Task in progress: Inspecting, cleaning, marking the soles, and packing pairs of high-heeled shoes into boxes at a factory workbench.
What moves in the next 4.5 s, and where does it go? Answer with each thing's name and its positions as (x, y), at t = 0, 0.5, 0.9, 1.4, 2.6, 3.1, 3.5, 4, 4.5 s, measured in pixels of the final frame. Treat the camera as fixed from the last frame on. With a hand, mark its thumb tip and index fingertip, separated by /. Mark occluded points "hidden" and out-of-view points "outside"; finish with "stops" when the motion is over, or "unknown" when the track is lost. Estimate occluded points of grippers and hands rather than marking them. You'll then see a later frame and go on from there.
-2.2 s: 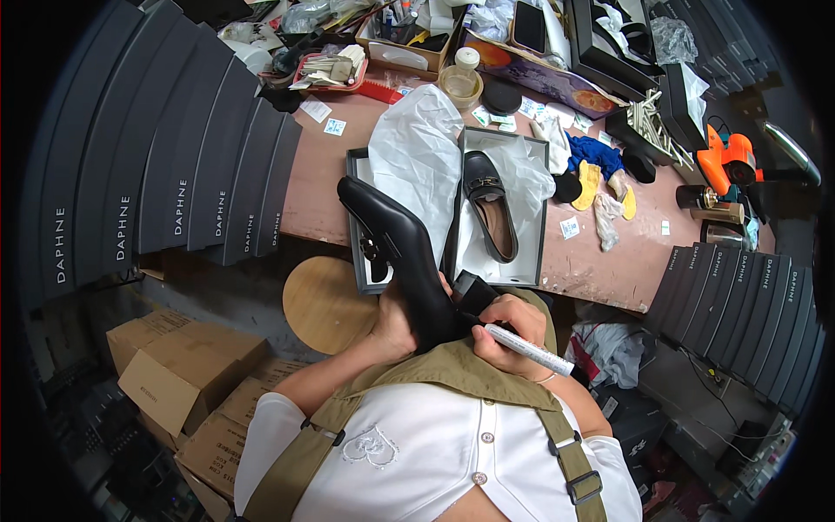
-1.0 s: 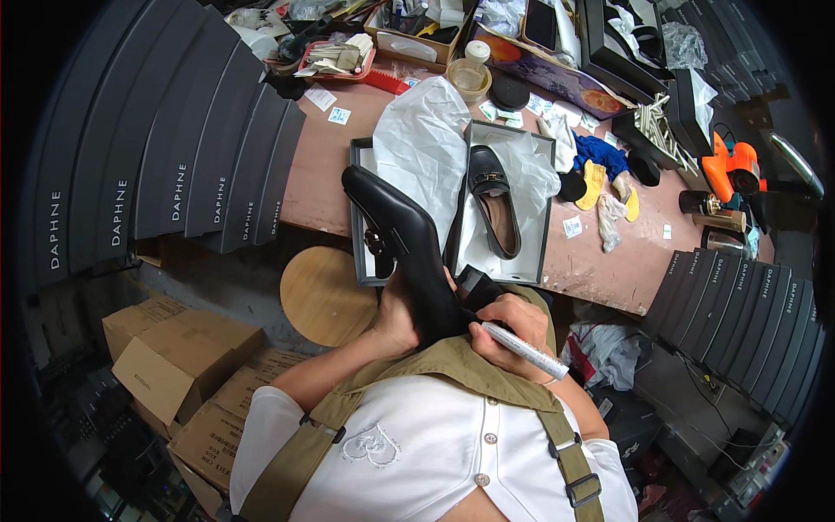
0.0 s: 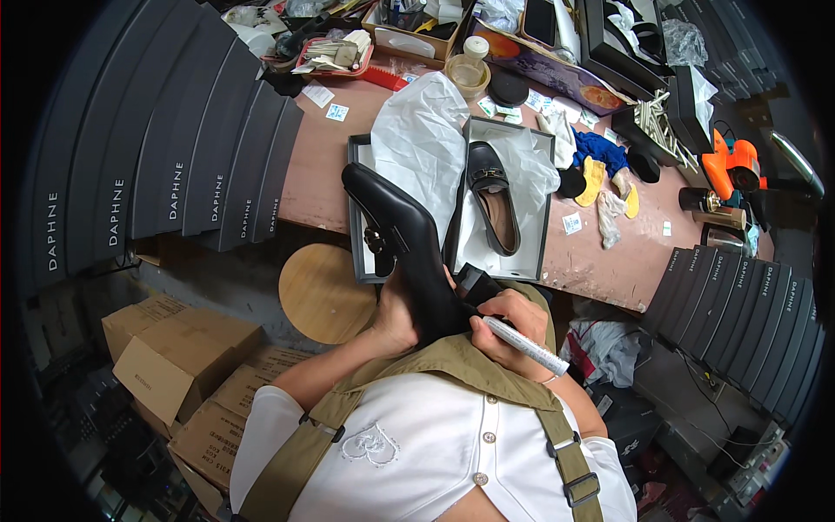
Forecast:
white marker pen: (522, 343) (537, 330) (526, 338) (525, 342) (528, 337) (527, 339) (527, 339) (552, 310) (558, 303)
left hand: (411, 260)/(437, 270) (411, 260)/(441, 267) (409, 257)/(437, 264) (406, 253)/(441, 262) (416, 258)/(441, 269) (417, 259)/(442, 269) (418, 258)/(444, 268) (416, 255)/(442, 265) (413, 240)/(432, 253)
right hand: (471, 322)/(485, 313) (484, 313)/(498, 308) (473, 320)/(488, 311) (473, 320)/(489, 313) (477, 317)/(490, 309) (475, 321)/(488, 314) (476, 320)/(489, 313) (504, 296)/(512, 293) (513, 285)/(520, 280)

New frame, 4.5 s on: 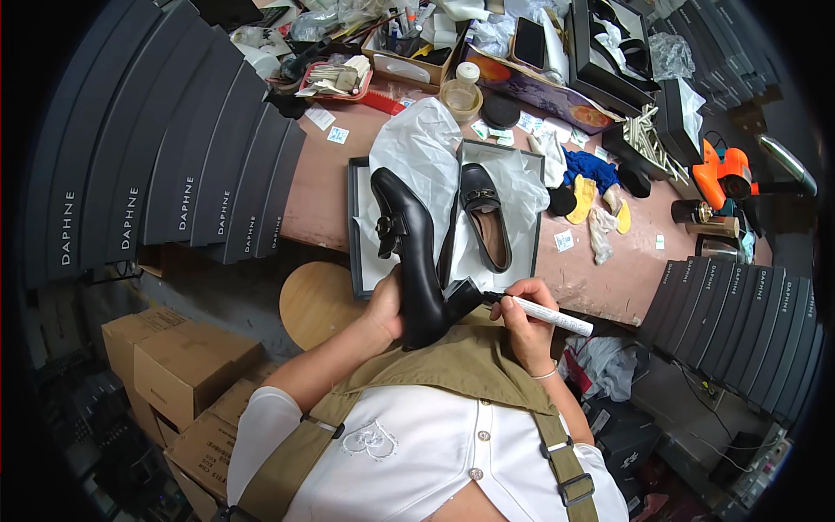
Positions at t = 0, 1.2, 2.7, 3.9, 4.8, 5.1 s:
black heeled loafer: (415, 256) (419, 264) (392, 209) (403, 204) stops
black heeled loafer: (485, 217) (485, 217) (485, 217) (595, 282) (522, 312) (515, 306)
white marker pen: (545, 315) (498, 254) hidden hidden hidden hidden
white dust bag: (521, 191) (521, 191) (521, 191) (521, 191) (519, 211) (560, 219)
left hand: (408, 258)/(426, 270) (429, 277)/(441, 300) (367, 204)/(393, 201) (510, 158)/(493, 157) (445, 267)/(475, 225) (456, 290)/(498, 255)
right hand: (502, 299)/(509, 294) (472, 267)/(470, 259) (516, 207)/(512, 200) (604, 328)/(583, 311) (542, 322)/(523, 304) (527, 301)/(516, 272)

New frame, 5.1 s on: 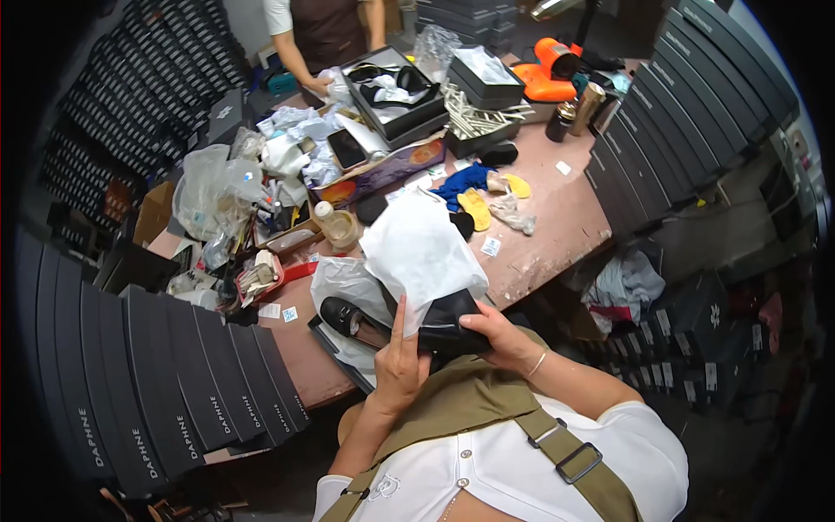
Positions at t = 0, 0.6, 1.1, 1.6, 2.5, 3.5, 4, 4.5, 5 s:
black heeled loafer: (355, 324) (355, 324) (355, 324) (355, 324) (360, 351) (449, 245) (437, 253) (425, 286) (419, 301)
black heeled loafer: (450, 324) hidden hidden (554, 221) hidden hidden hidden hidden hidden
white dust bag: (342, 284) (342, 284) (342, 284) (342, 284) (342, 284) (364, 323) (288, 278) (365, 284) (359, 292)
white dust bag: (420, 251) (477, 272) (527, 290) (580, 240) stops
beige stained rag: (511, 214) (511, 214) (511, 214) (511, 214) (463, 180) stops
yellow sock: (517, 185) (517, 185) (517, 185) (517, 185) (463, 165) (476, 169) stops
left hand: (417, 348)/(411, 305) (499, 342)/(515, 318) (547, 345)/(572, 328) (382, 335)/(364, 319) (359, 348)/(344, 348) (341, 245)/(339, 247) (268, 295)/(260, 306) (426, 336)/(402, 321) (362, 326)/(375, 340)
right hand: (463, 313)/(446, 302) (486, 319)/(492, 290) (529, 271)/(520, 265) (515, 255)/(515, 255) (462, 181)/(464, 177) (476, 262)/(460, 260) (458, 272)/(447, 265) (439, 313)/(433, 297) (442, 319)/(434, 307)

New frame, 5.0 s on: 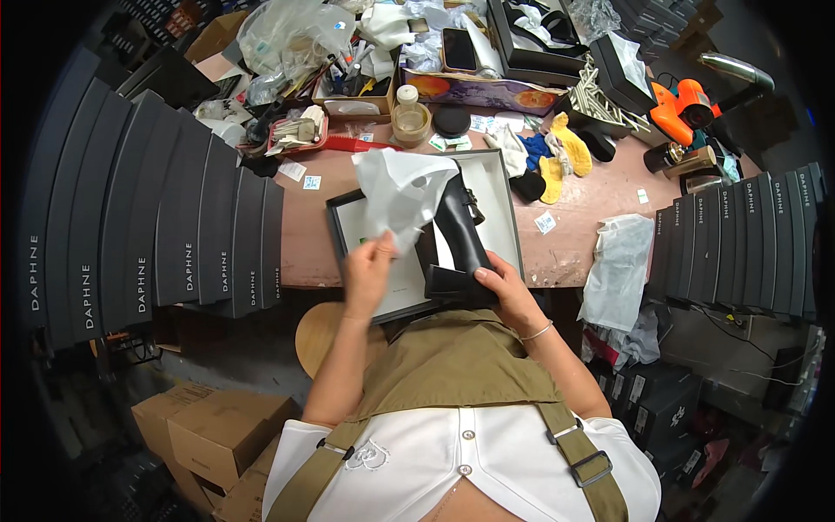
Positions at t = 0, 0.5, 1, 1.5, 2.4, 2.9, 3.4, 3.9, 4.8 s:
black heeled loafer: (458, 238) (460, 232) (436, 231) (417, 199) (422, 210) (404, 221) (379, 213) (366, 212) (362, 212)
white dust bag: (398, 196) (379, 214) (417, 204) stops
white wiping cloth: (509, 147) (509, 147) (509, 147) (505, 156) (537, 203) (488, 235) (434, 259) (408, 284) (398, 286)
black sock: (527, 185) (527, 185) (527, 185) (527, 185) (507, 182) (461, 227) stops
left hand: (389, 235)/(393, 254) (374, 257)/(377, 246) (425, 237)/(453, 219) (400, 202)/(428, 190) (403, 211)/(439, 194) (385, 226)/(420, 204) (377, 225)/(398, 193) (365, 231)/(389, 201) (352, 234)/(388, 218)
right hand: (475, 272)/(469, 252) (481, 273)/(467, 253) (469, 268)/(450, 255) (527, 158)/(526, 160) (538, 192)/(540, 198) (485, 211)/(477, 203) (437, 258)/(442, 248) (424, 303)/(406, 285) (413, 306)/(400, 290)

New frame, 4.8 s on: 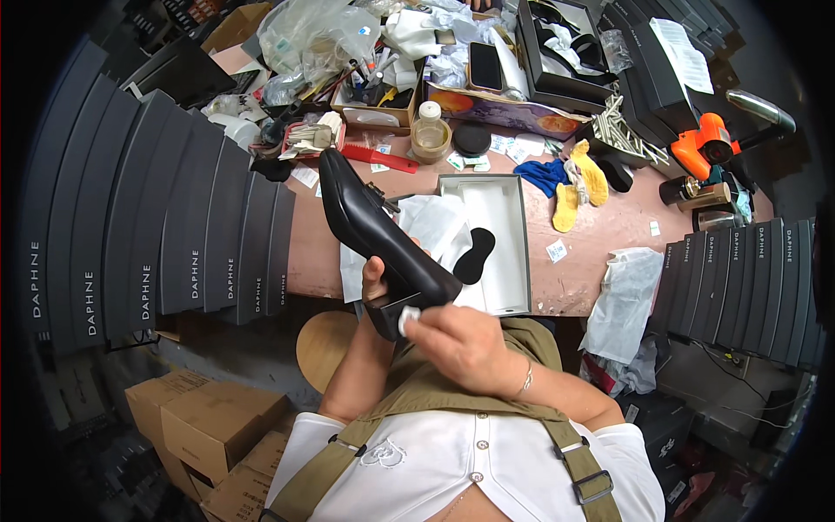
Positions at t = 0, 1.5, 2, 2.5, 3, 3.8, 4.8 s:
black heeled loafer: (378, 238) (389, 228) (381, 217) (368, 217) (371, 211) (387, 238) (388, 226)
white wiping cloth: (410, 318) (433, 120) (477, 153) (447, 116) (394, 280) (384, 317) (536, 164)
clear bottle with white cap: (429, 130) (426, 134) (462, 124) (431, 133) stops
left hand: (367, 261)/(404, 246) (380, 247)/(407, 222) (358, 238)/(403, 220) (339, 239)/(381, 211) (345, 238)/(399, 216) (353, 247)/(412, 233) (349, 225)/(394, 215)
right hand: (423, 339)/(412, 325) (435, 116)/(433, 109) (489, 118)/(505, 108) (443, 116)/(443, 104) (395, 298)/(387, 283) (397, 343)/(375, 332) (528, 186)/(540, 144)

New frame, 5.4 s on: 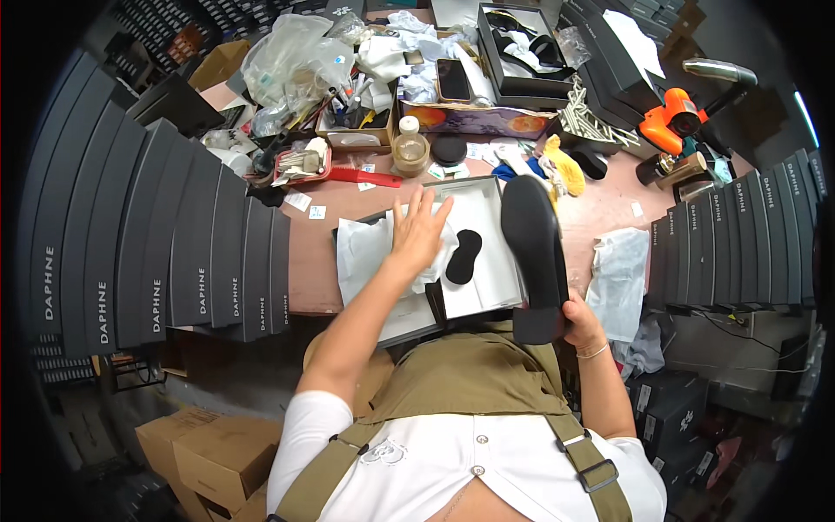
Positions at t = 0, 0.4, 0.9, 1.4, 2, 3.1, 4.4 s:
black heeled loafer: (538, 258) (445, 281) (441, 282) hidden hidden hidden hidden
white dust bag: (376, 254) (394, 225) (367, 245) (412, 216) (410, 264) (554, 291) (443, 267)
black sock: (463, 256) (463, 256) (463, 256) (463, 256) (463, 256) (473, 239) (531, 161)
white foam sheet: (470, 290) (470, 290) (470, 290) (470, 290) (470, 290) (470, 290) (385, 216)
left hand: (442, 229)/(445, 203) (387, 238)/(384, 228) (392, 263)/(390, 253) (428, 310)/(435, 295) (450, 372)/(457, 353) (471, 253)/(481, 217) (365, 215)/(355, 196)
right hand: (568, 308)/(529, 296) (461, 312)/(446, 279) (490, 271)/(455, 298) (421, 292)/(417, 274) (403, 300)/(395, 283) (590, 292)/(570, 278) (451, 287)/(461, 249)

